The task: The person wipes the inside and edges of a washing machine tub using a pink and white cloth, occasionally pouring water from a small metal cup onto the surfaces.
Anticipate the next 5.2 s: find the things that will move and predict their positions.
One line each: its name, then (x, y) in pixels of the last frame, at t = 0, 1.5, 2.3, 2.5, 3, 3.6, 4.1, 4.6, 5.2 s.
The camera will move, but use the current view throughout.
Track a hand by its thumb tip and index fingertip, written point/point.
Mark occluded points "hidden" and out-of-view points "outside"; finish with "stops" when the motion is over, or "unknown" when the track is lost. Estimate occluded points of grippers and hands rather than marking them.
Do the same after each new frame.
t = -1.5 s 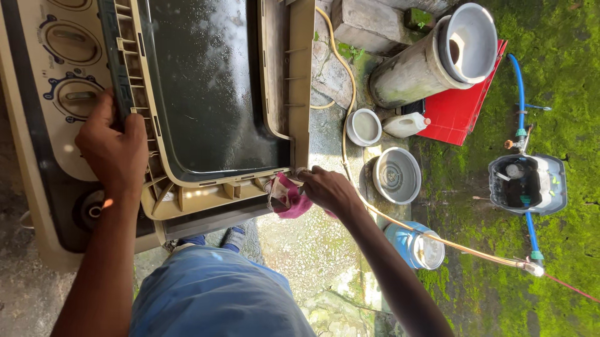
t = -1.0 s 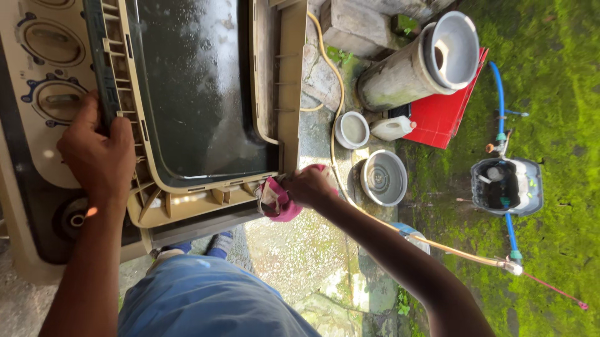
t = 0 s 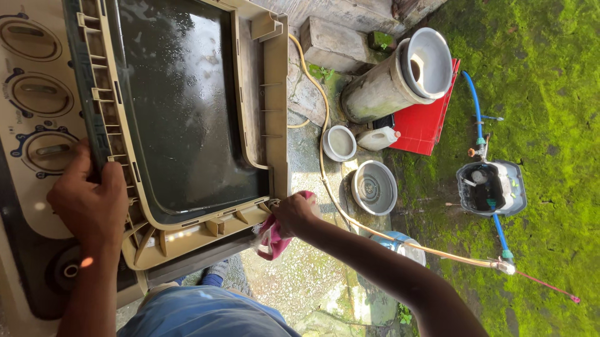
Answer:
pink and white cloth: (273, 238) (289, 239) (292, 242) (301, 205) (304, 217) (308, 220) (308, 222) (284, 266) (308, 218)
beige washing machine lid with dark window: (183, 122) (187, 113) (191, 112) (189, 107) (185, 113) (184, 118) (189, 123) (189, 124) (185, 121)
left hand: (104, 166)/(107, 148) (111, 159)/(113, 138) (113, 156)/(106, 124) (111, 157)/(107, 124) (100, 154)/(99, 122) (98, 151)/(99, 119) (100, 155)/(104, 129) stops
right hand: (284, 237)/(287, 218) (275, 219)/(272, 214) (271, 225)/(275, 215) (270, 222)/(274, 211) (293, 232)/(281, 217) (297, 241)/(283, 225) (291, 246)/(287, 230) (275, 243)/(278, 233) (296, 247)/(289, 232)

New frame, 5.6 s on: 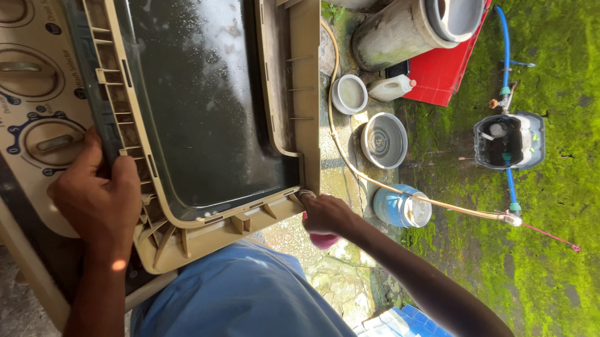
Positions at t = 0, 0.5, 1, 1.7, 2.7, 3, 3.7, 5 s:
pink and white cloth: (322, 239) (299, 220) (339, 194) (336, 208) (333, 257) (335, 246) (342, 248) (324, 227)
beige washing machine lid with dark window: (200, 105) (197, 104) (198, 100) (206, 106) (209, 111) (209, 115) (207, 106) (214, 128)
left hand: (112, 158)/(106, 119) (110, 158)/(108, 124) (114, 155)/(117, 130) (114, 150)/(117, 122) (115, 149)/(117, 124) (111, 148)/(112, 119) (106, 138)/(115, 123) (120, 166)/(115, 183)
right hand: (309, 220)/(306, 204) (315, 221)/(310, 201) (326, 219)/(315, 204) (318, 240)/(314, 214) (316, 245)/(315, 228) (332, 232)/(310, 209) (371, 218)/(340, 186) (320, 191)/(299, 167)

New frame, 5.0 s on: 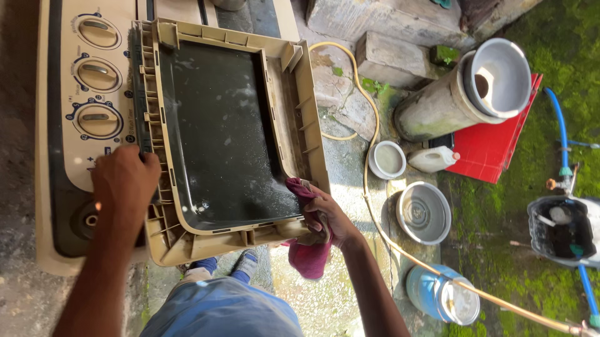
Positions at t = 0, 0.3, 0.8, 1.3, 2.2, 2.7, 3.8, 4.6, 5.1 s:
pink and white cloth: (308, 245) (316, 256) (300, 259) (275, 257) (211, 228) (135, 151) (181, 226) (185, 189) (168, 235)
beige washing machine lid with dark window: (228, 140) (225, 139) (231, 146) (225, 141) (225, 141) (200, 95) (222, 103) (217, 106) (216, 107)
left hand: (146, 155)/(139, 168) (132, 152)/(124, 159) (233, 205)/(228, 193) (238, 199)/(250, 195) (209, 195)/(220, 220) (56, 103)/(113, 77) (237, 224)/(238, 219) (217, 233)/(238, 228) (219, 226)/(229, 223)
right hand: (308, 208)/(294, 185) (311, 219)/(298, 197) (289, 225)/(281, 198) (275, 226)/(270, 193) (253, 208)/(247, 207) (205, 244)/(235, 208) (304, 205)/(320, 192) (302, 208)/(317, 192) (299, 212)/(315, 195)

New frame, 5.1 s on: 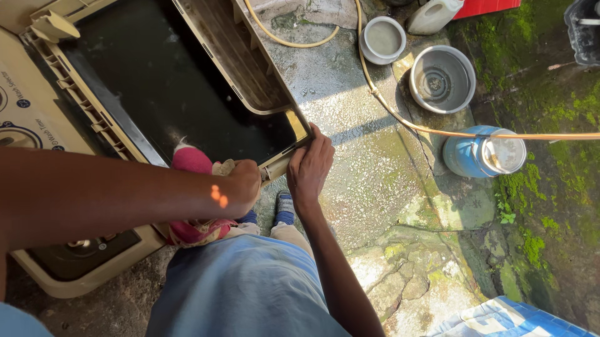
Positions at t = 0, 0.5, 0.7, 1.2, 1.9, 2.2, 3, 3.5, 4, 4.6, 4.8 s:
pink and white cloth: (200, 225) (205, 207) (206, 210) (212, 194) (206, 200) (210, 192) (234, 179) (237, 181) (238, 176) (218, 168) (212, 167)
beige washing machine lid with dark window: (169, 86) (175, 81) (174, 70) (178, 62) (180, 66) (179, 65) (193, 65) (204, 59) (188, 63) (173, 66) (158, 63)
left hand: (241, 198)/(250, 191) (239, 178)/(241, 173) (243, 189)/(242, 182) (234, 177)/(240, 174) (235, 173)/(244, 166) (237, 167)/(249, 169) (268, 146)/(269, 158) (267, 149)/(263, 150) (258, 132)/(271, 141) (210, 118)/(218, 128) (213, 130)/(230, 129)
right hand: (305, 150)/(312, 125) (305, 147)/(312, 122) (306, 147)/(315, 120) (307, 145)/(315, 119) (307, 146)/(314, 119) (307, 146)/(314, 119) (306, 144)/(315, 119) (306, 145)/(315, 118) (305, 147)/(315, 120) (302, 144)/(310, 120) (285, 135)/(304, 113)

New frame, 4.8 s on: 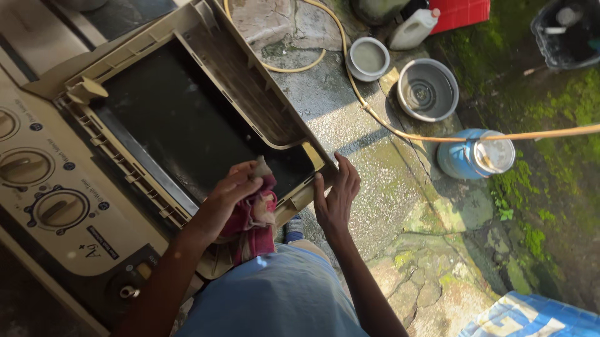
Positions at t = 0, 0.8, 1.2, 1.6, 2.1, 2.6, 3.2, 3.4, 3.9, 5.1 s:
pink and white cloth: (253, 213) (262, 206) (257, 211) (252, 209) (235, 195) (224, 175) (215, 182) (214, 187) (223, 181) (254, 211)
beige washing machine lid with dark window: (197, 120) (170, 135) (166, 126) (178, 126) (185, 128) (207, 139) (215, 129) (219, 125) (232, 115) (221, 114)
left hand: (253, 178)/(264, 173) (239, 204)/(239, 208) (242, 201)/(257, 208) (248, 192)/(250, 200) (217, 143)/(225, 151) (193, 69)/(194, 74) (179, 51)/(179, 54) (181, 71)/(184, 70) (192, 95)/(203, 89) (268, 167)/(266, 167)
right hand: (317, 174)/(334, 153) (307, 149)/(289, 149) (308, 151)/(292, 155) (299, 145)/(285, 157) (241, 182)/(242, 174) (306, 135)/(306, 121) (312, 140)/(307, 119) (315, 145)/(308, 117) (314, 145)/(310, 116) (311, 140)/(308, 116)

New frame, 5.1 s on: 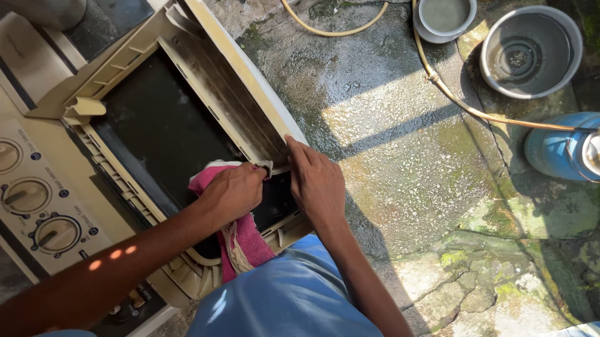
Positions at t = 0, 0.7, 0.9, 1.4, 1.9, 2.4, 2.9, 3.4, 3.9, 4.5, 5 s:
pink and white cloth: (236, 229) (241, 240) (230, 216) (223, 212) (215, 215) (218, 225) (228, 221) (238, 179) (241, 208) (92, 308) (121, 250)
beige washing machine lid with dark window: (183, 140) (173, 147) (167, 143) (168, 151) (174, 153) (179, 154) (184, 157) (194, 157) (194, 157) (182, 156) (194, 156)
left hand: (257, 182)/(257, 179) (291, 174)/(288, 176) (276, 192)/(277, 190) (273, 194)/(278, 185) (259, 200)/(261, 200) (223, 165)/(230, 153) (208, 117)/(215, 111) (192, 73)/(198, 64) (226, 132)/(230, 126) (95, 254)/(125, 240) (93, 178)/(116, 171)
right hand: (293, 164)/(290, 135) (290, 159)/(286, 135) (290, 156)/(286, 134) (287, 154)/(283, 131) (289, 154)/(285, 130) (291, 154)/(288, 131) (293, 156)/(292, 134) (293, 153)/(293, 132) (291, 151)/(291, 128) (281, 150)/(282, 128) (286, 152)/(288, 130)

